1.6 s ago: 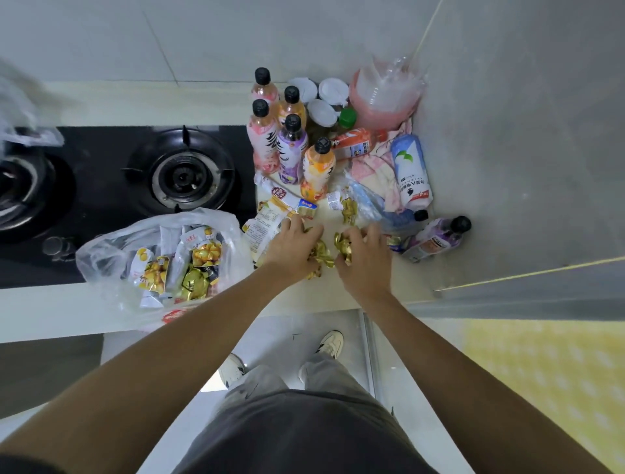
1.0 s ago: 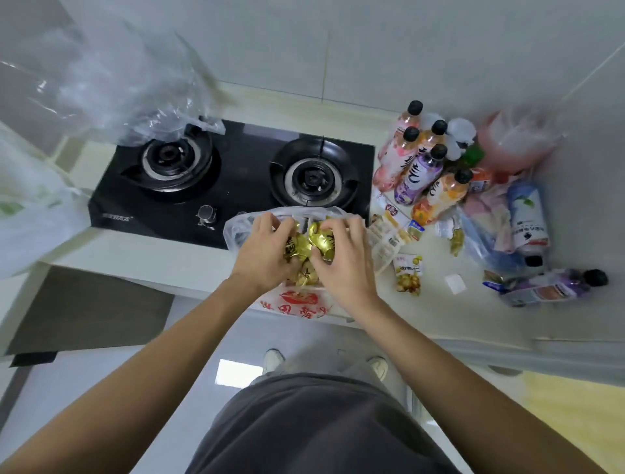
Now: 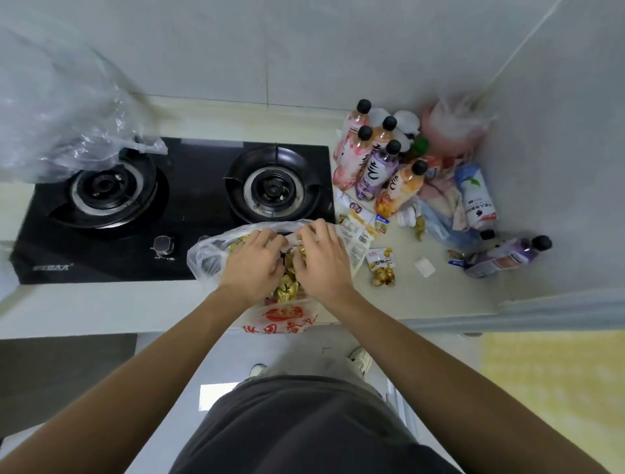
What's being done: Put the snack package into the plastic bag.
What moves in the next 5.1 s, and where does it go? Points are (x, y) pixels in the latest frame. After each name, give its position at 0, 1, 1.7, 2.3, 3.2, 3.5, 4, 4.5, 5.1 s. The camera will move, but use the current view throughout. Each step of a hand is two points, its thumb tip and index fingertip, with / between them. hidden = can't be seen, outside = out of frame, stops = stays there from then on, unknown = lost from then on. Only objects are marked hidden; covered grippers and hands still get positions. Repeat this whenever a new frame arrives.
large pale yellow snack package: (355, 240) (364, 237) (378, 261) (370, 257) (271, 266) (272, 262) (275, 260) (268, 263) (268, 263)
white and gold snack pouch: (381, 267) (384, 269) (401, 263) (403, 240) (296, 247) (295, 254) (292, 274) (301, 268) (313, 260)
left hand: (277, 263)/(281, 247) (377, 256)/(352, 225) (375, 257)/(375, 241) (361, 250)/(368, 237) (260, 262)/(257, 251) (264, 276)/(265, 254) (278, 281)/(280, 246) (355, 264)/(351, 233) (430, 243)/(427, 223)
right hand: (301, 250)/(304, 241) (384, 283)/(385, 260) (400, 281)/(403, 266) (396, 248)/(402, 237) (294, 268)/(285, 247) (297, 279)/(292, 251) (295, 281)/(295, 244) (369, 273)/(367, 240) (433, 269)/(446, 243)

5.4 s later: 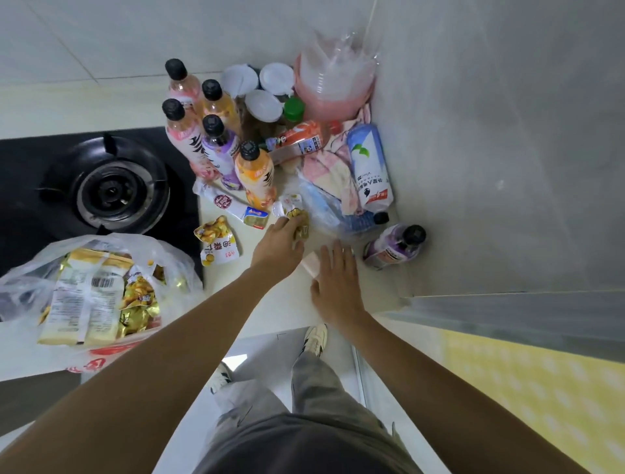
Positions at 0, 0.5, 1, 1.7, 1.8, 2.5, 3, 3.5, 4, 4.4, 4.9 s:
small white and gold snack packet: (294, 213) (247, 275) (235, 294) (39, 331) (47, 326) (89, 292) hidden hidden hidden hidden hidden
small blue snack packet: (347, 262) (344, 269) (335, 288) hidden hidden hidden (128, 260) stops
small white bottle with brown lid: hidden (283, 228) (283, 228) (283, 228) (283, 228) (283, 228) (283, 228) (290, 211) (260, 264) (111, 267) (128, 293)
small white square packet: (311, 265) (311, 265) (311, 265) (311, 265) (311, 265) (311, 265) (308, 265) (306, 266) (277, 262) (132, 255) hidden
left hand: (299, 242)/(301, 216) (247, 295)/(250, 288) (227, 316)/(230, 311) (45, 344)/(27, 342) (50, 337)/(29, 336) (74, 307)/(72, 288) (218, 268)/(224, 235) (291, 241)/(297, 221) (254, 264)/(253, 255) (88, 275)/(88, 268) (104, 306)/(97, 302)
right hand: (316, 281)/(326, 247) (341, 303)/(334, 277) (338, 309)/(329, 291) (52, 310)/(53, 302) (71, 307)/(67, 297) (85, 301)/(76, 271) (270, 271)/(272, 235) (314, 283)/(308, 264) (278, 273)/(274, 257) (133, 268)/(126, 248) (131, 296)/(114, 276)

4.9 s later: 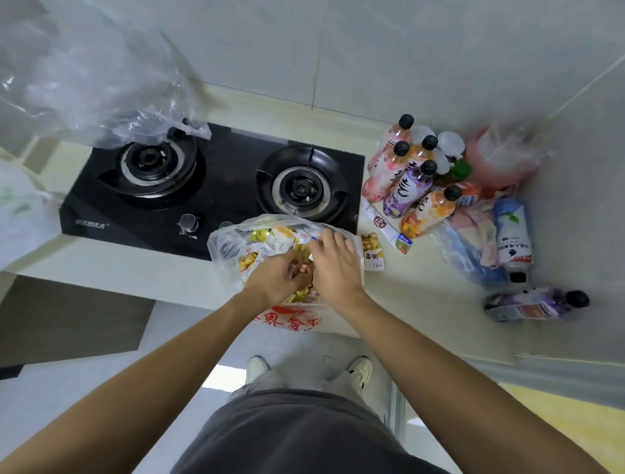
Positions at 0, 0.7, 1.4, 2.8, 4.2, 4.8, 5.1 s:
small white bottle with brown lid: (303, 269) (313, 301) stops
white and gold snack pouch: (372, 251) (372, 251) (372, 251) (382, 255) (389, 251) (259, 265) (267, 244)
long white and blue snack packet: (387, 228) (387, 228) (387, 228) (380, 220) (410, 253) (299, 265) (304, 242)
left hand: (309, 272)/(300, 268) (310, 281)/(303, 268) (396, 278)/(398, 257) (379, 280)/(381, 260) (376, 269)/(386, 247) (274, 278)/(278, 260) (290, 263)/(295, 245)
right hand: (324, 272)/(316, 252) (337, 270)/(331, 245) (411, 281)/(402, 256) (395, 250)/(386, 240) (397, 269)/(399, 258) (295, 285)/(288, 275) (303, 265)/(300, 249)

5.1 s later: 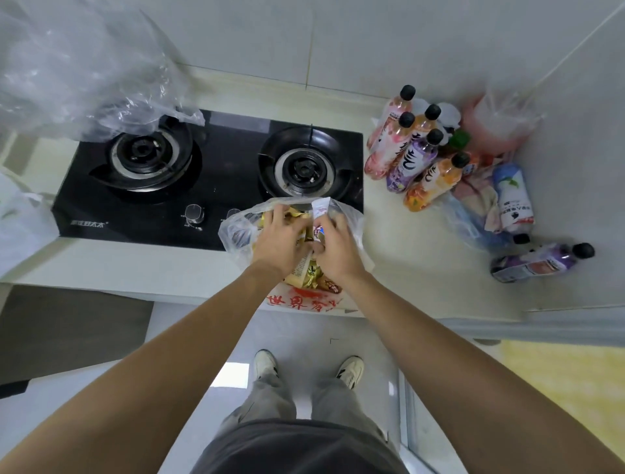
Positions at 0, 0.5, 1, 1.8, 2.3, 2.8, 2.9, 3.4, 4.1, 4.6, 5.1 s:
clear plastic bag with red print: (295, 254) (295, 254) (296, 254) (296, 255) (299, 252) (310, 234) (313, 221) (315, 218) (311, 189) (291, 123) (284, 51)
white and gold snack pouch: (291, 223) (292, 227) (285, 242) (285, 242) (285, 242) (285, 242) hidden hidden hidden hidden hidden
long white and blue snack packet: (319, 221) (319, 216) (329, 231) (329, 231) (329, 231) (329, 231) hidden hidden hidden hidden hidden
left hand: (307, 243)/(310, 225) (304, 254)/(302, 232) (259, 260)/(242, 244) (261, 254)/(242, 257) (255, 231)/(251, 241) (243, 140)/(251, 169) (234, 88)/(244, 119) (251, 104)/(255, 120) outside outside outside
right hand: (320, 245)/(315, 229) (326, 255)/(318, 227) (350, 252)/(358, 225) (343, 247)/(355, 259) (349, 215)/(357, 233) (378, 126)/(364, 153) (401, 80)/(385, 104) (410, 117)/(397, 133) outside/(444, 5) outside outside

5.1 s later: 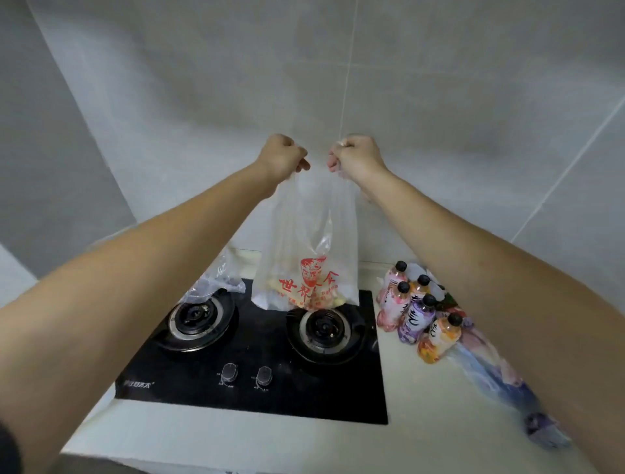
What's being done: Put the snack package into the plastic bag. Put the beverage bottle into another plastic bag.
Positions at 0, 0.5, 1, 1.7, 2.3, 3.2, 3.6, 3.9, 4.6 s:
clear plastic bag with red print: (310, 252) (304, 243) (303, 260) (295, 259) stops
white plastic bag with green print: (18, 389) (18, 389) (18, 389) (18, 389) (18, 389) (18, 389) (4, 400) outside outside
left hand: (301, 154)/(303, 157) (289, 171)/(290, 175) (291, 196)/(292, 197) (263, 235)/(254, 227) (104, 404)/(88, 391) (22, 378)/(18, 372) (63, 400)/(63, 386) (8, 409)/(20, 400) outside
right hand: (339, 151)/(333, 158) (319, 172)/(316, 175) (319, 193)/(320, 197) (303, 224)/(301, 226) (168, 367)/(167, 357) (42, 337)/(42, 318) (48, 341)/(46, 332) (48, 336)/(41, 340) (17, 356)/(42, 360)

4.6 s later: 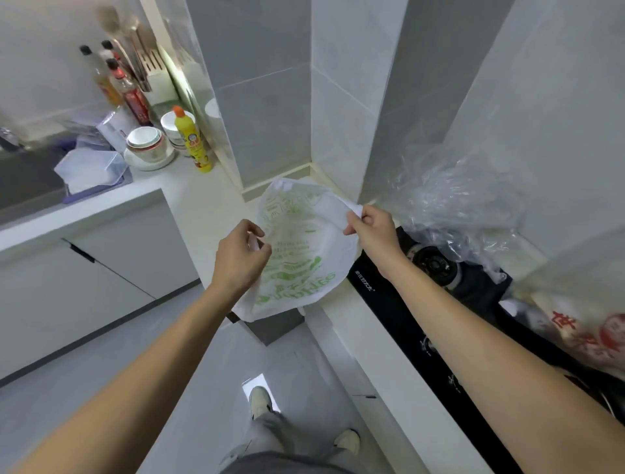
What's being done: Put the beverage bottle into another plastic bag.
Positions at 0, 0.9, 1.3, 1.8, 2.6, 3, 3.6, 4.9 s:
white plastic bag with green print: (298, 249) (352, 469) outside outside outside outside outside outside
left hand: (266, 245)/(263, 239) (351, 347)/(362, 355) outside outside outside outside outside outside
right hand: (350, 216)/(355, 229) outside outside outside outside outside outside outside

